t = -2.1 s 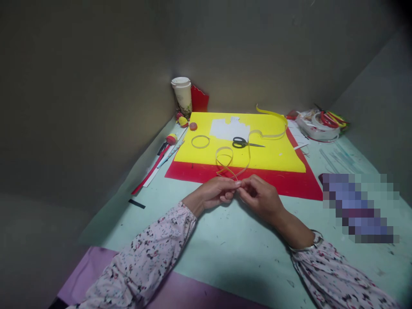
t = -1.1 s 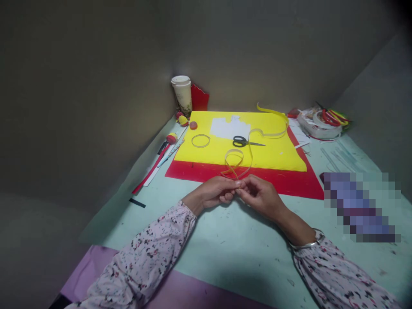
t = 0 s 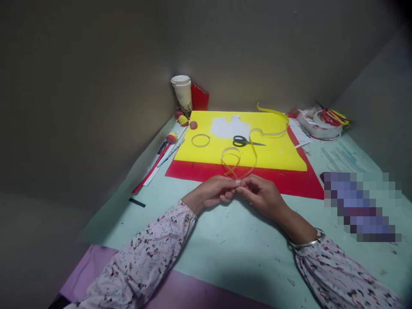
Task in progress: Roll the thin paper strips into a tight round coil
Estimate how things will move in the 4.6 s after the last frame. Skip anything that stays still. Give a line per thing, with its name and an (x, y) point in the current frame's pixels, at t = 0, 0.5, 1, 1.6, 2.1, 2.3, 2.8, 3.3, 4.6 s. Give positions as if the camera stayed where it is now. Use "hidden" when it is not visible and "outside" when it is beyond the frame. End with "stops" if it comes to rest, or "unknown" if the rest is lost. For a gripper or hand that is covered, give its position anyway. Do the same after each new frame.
long thin yellow paper strip: (255, 159) (252, 159) (258, 159) (262, 160) (262, 159) (263, 159) (255, 159) (258, 159) (267, 159)

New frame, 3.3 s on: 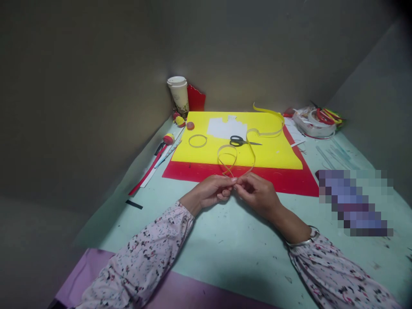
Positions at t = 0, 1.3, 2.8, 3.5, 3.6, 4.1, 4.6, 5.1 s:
long thin yellow paper strip: (254, 159) (264, 159) (260, 158) (260, 154) (262, 154) (255, 156) (256, 156) (259, 156)

